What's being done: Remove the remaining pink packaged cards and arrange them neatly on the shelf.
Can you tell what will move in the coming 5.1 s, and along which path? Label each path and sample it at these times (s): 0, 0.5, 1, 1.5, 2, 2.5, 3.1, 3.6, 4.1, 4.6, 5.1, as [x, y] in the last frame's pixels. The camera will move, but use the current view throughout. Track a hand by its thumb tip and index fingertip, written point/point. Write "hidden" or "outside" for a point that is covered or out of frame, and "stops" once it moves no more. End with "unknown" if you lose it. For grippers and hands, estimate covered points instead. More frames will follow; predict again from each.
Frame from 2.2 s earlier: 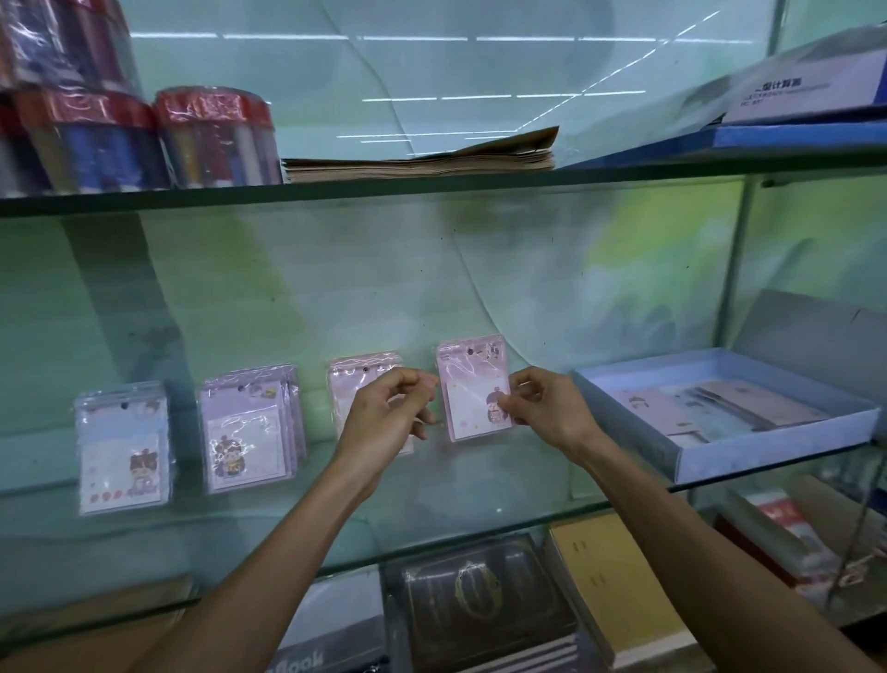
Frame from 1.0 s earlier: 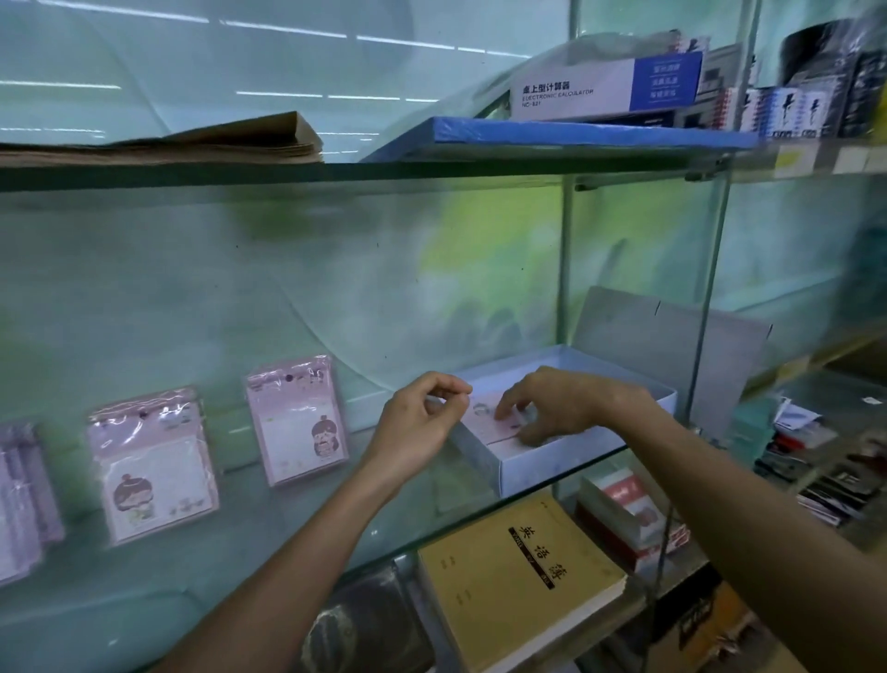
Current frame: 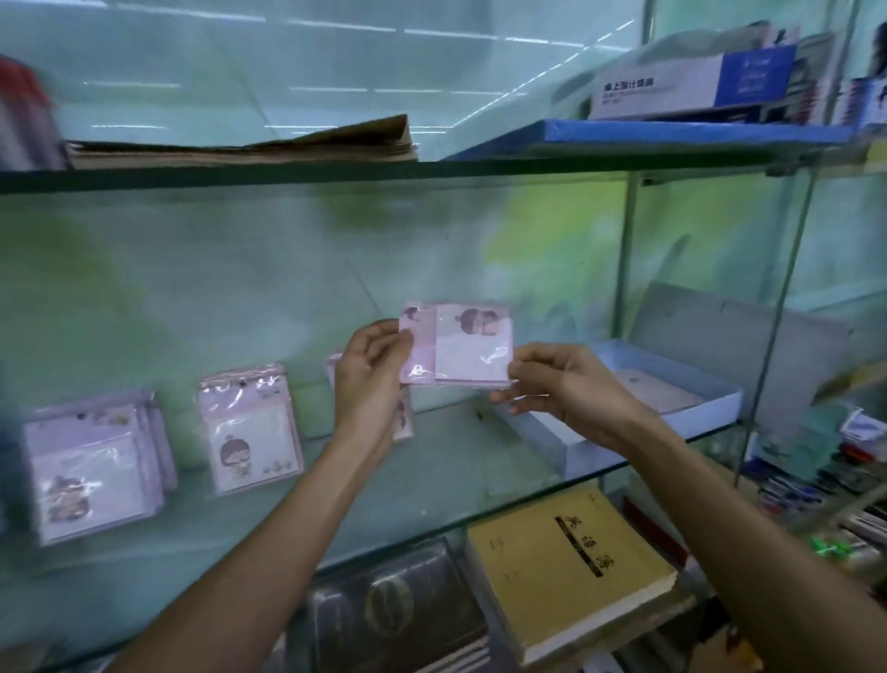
pink packaged card: [456, 344] [318, 413] [329, 425] [366, 402] [363, 406] [364, 397] stops
peach-pink packaged card: [658, 391] [658, 391] [658, 391] [658, 391] [658, 391] [658, 391] [618, 385] [631, 345] [513, 350] [266, 397] [210, 421]
left hand: [409, 337]/[400, 325] [283, 353]/[279, 347] [278, 376]/[282, 368] [237, 406]/[251, 406] [248, 412]/[260, 411] [391, 397]/[402, 394] [578, 364]/[588, 365] [551, 334]/[551, 324] [473, 312]/[484, 320] [216, 353]/[232, 358] [161, 370]/[177, 381]
right hand: [510, 370]/[497, 371] [405, 393]/[395, 400] [372, 435]/[376, 426] [396, 414]/[403, 407] [392, 411]/[402, 402] [491, 379]/[493, 375] [628, 407]/[638, 380] [675, 334]/[667, 356] [562, 354]/[545, 366] [384, 417]/[374, 425] [266, 454]/[274, 443]

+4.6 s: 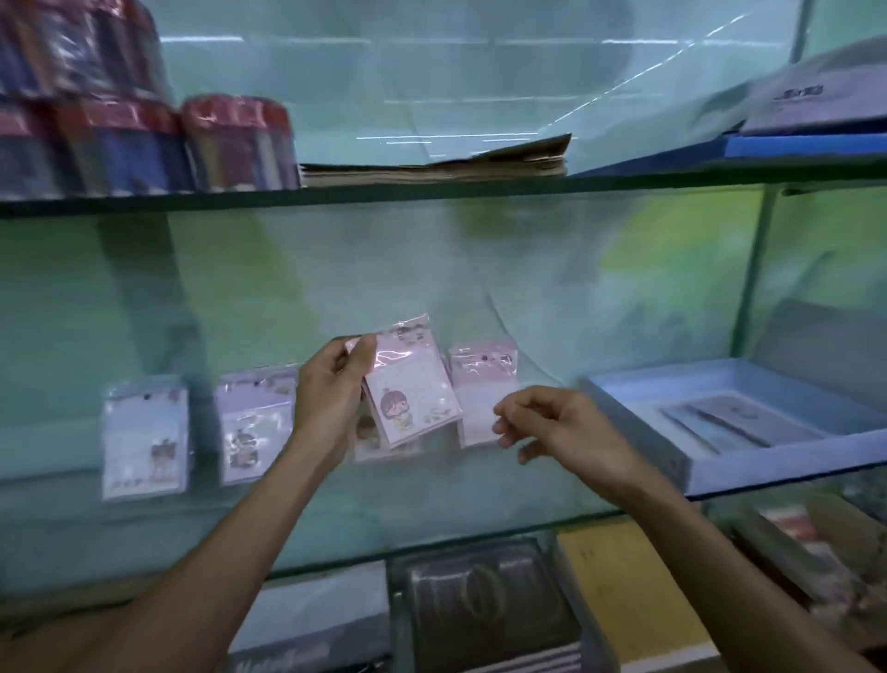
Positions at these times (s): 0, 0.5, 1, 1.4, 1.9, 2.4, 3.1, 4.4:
peach-pink packaged card: [406, 382] [363, 397] [377, 413] stops
lilac packaged card: [748, 419] [748, 419] [748, 419] [748, 419] [748, 419] [723, 416] [720, 344] [301, 438]
left hand: [368, 340]/[379, 345] [330, 350]/[339, 361] [348, 391]/[349, 369] [354, 406]/[358, 383] [496, 400]/[509, 396] [666, 392]/[680, 395] [636, 359]/[642, 356] [237, 407]/[244, 415]
right hand: [508, 410]/[498, 417] [405, 431]/[409, 423] [413, 440]/[422, 444] [416, 438]/[429, 444] [598, 397]/[596, 403] [730, 435]/[744, 405] [773, 352]/[755, 360] [311, 392]/[327, 408]

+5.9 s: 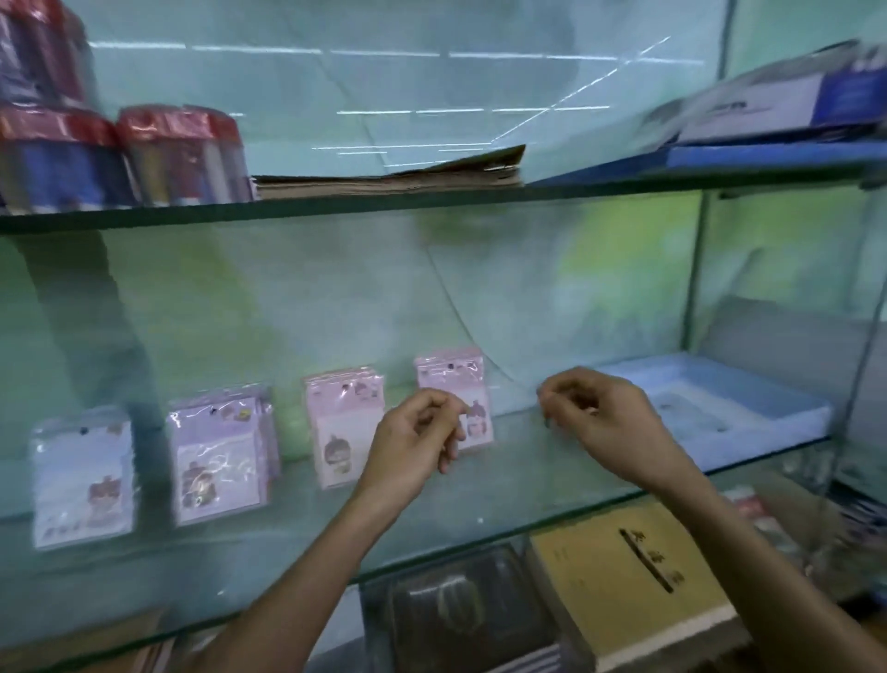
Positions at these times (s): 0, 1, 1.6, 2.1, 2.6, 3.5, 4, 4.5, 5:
light blue packaged card: [685, 413] [664, 359] [546, 362] [389, 396] [138, 452] [94, 485] [96, 487] [95, 468] [72, 469]
left hand: [454, 405]/[466, 417] [603, 350]/[593, 337] [506, 319]/[509, 334] [354, 341]/[365, 350] [102, 392]/[119, 400] [75, 432]/[65, 426] [55, 483]/[22, 456] [50, 501]/[58, 447] [16, 474]/outside
right hand: [544, 398]/[543, 402] [689, 354]/[659, 359] [596, 384]/[577, 377] [424, 442]/[417, 443] [241, 529]/[247, 538] [170, 541]/[171, 552] [79, 540]/[132, 507] [116, 502]/[145, 465] [97, 476]/[131, 444]

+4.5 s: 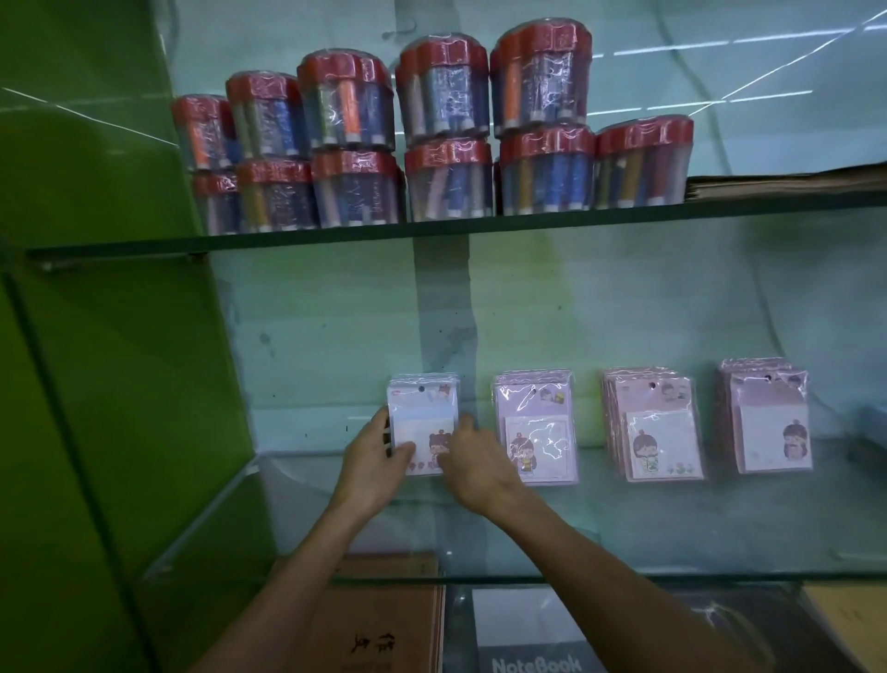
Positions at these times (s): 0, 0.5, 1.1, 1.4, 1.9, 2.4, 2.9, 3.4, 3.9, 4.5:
peach-pink packaged card: [658, 429] [658, 429] [658, 429] [658, 429] [658, 429] [659, 423] [652, 417] [715, 415] stops
left hand: [405, 445]/[407, 404] [393, 419]/[367, 385] [523, 453]/[511, 421] [514, 449]/[511, 409] [520, 432]/[502, 387] [661, 441]/[644, 411] [634, 430]/[607, 389] [687, 410]/[662, 355] [758, 431]/[731, 407] [764, 421]/[733, 400]
right hand: [449, 456]/[462, 429] [453, 432]/[468, 409] [550, 456]/[579, 431] [546, 452]/[560, 431] [575, 443]/[582, 412] [690, 452]/[700, 437] [676, 444]/[678, 432] [757, 411]/[747, 385] [798, 431]/[790, 422] [795, 423]/[791, 432]

